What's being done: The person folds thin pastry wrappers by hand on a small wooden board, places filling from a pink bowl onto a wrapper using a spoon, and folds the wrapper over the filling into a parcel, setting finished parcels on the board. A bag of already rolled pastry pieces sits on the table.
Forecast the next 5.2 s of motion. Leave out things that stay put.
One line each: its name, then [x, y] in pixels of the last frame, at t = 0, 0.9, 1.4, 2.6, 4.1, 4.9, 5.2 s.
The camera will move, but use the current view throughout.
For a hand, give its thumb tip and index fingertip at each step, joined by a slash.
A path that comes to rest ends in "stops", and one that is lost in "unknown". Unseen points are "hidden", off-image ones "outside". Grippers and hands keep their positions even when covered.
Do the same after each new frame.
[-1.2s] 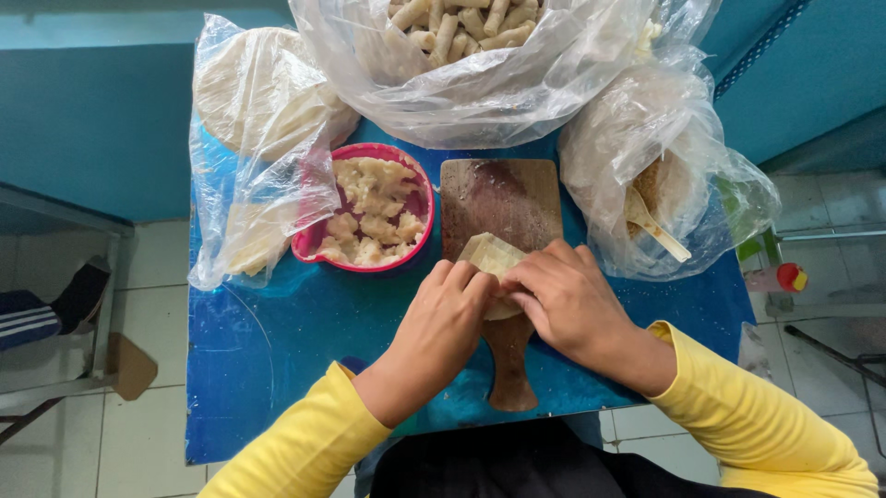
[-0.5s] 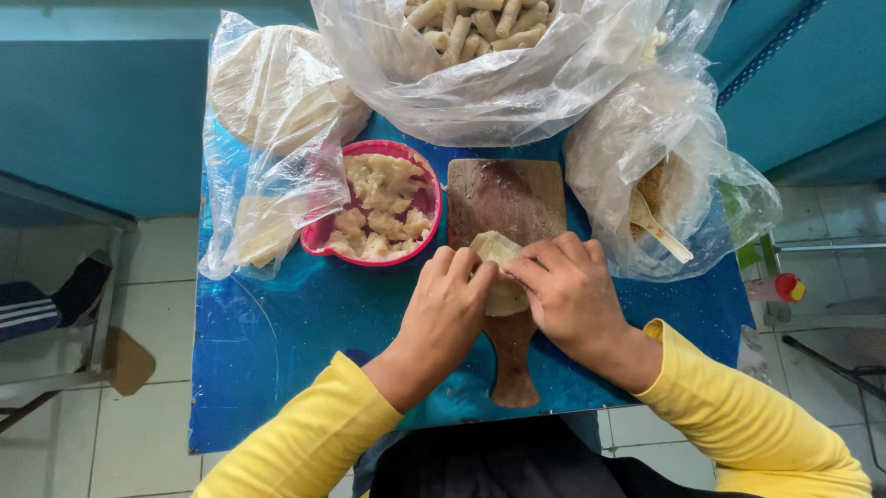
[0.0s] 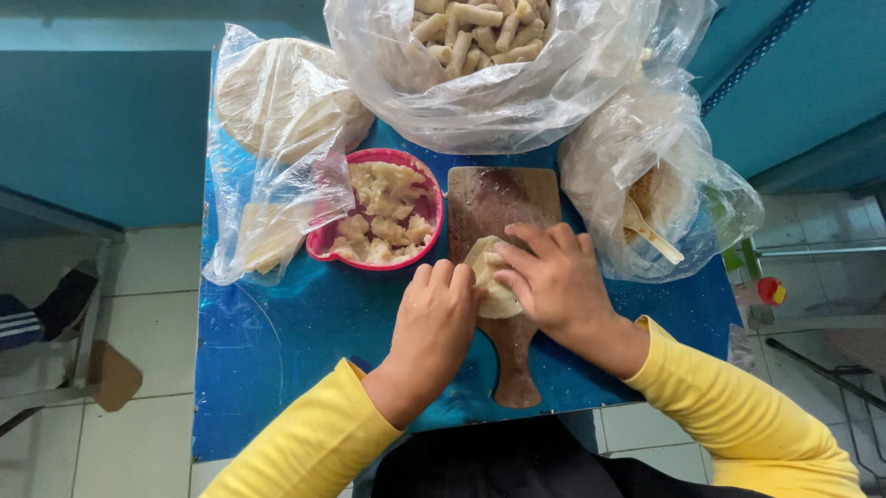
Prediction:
cream plastic spoon: [649, 232] [649, 232] [654, 207] [526, 284] [643, 227] stops
left hand: [481, 293]/[467, 293] [488, 296]/[478, 296] [491, 291]/[481, 282] [485, 295]/[478, 269] [499, 301]/[496, 287] [494, 300]/[496, 292] [490, 294]/[484, 291]
right hand: [502, 277]/[499, 250] [646, 218]/[672, 199] [644, 207]/[652, 189] [563, 313]/[557, 304] [531, 297]/[536, 287] [521, 284]/[518, 282] [510, 287]/[520, 283]

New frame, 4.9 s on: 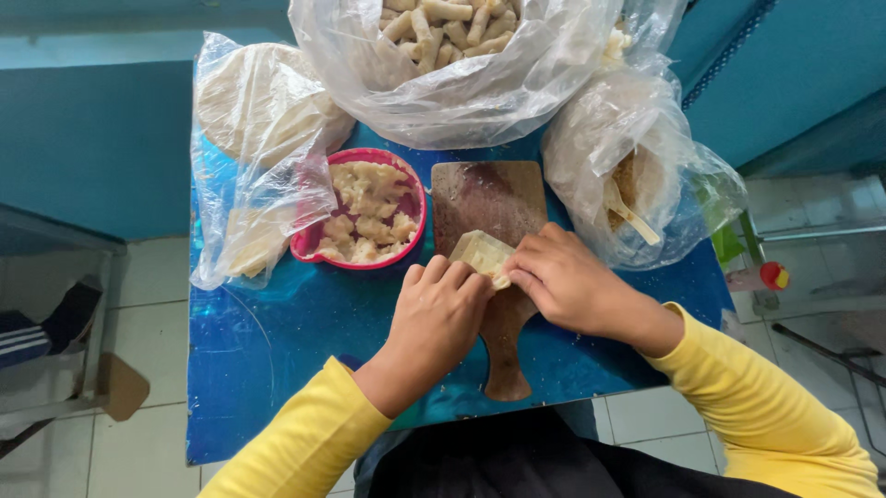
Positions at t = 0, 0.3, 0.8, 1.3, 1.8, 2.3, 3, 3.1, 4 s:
left hand: [485, 295]/[486, 287] [480, 289]/[474, 286] [471, 297]/[480, 286] [460, 288]/[481, 274] [469, 286]/[474, 279] [479, 296]/[474, 278] [479, 285]/[474, 280] [476, 289]/[472, 279] [466, 273]/[470, 266]
right hand: [510, 278]/[508, 276] [501, 282]/[511, 277] [502, 289]/[496, 282] [505, 278]/[489, 265] [506, 287]/[497, 274] [492, 285]/[494, 273] [496, 279]/[498, 272] [496, 279]/[495, 262] [495, 265]/[496, 262]

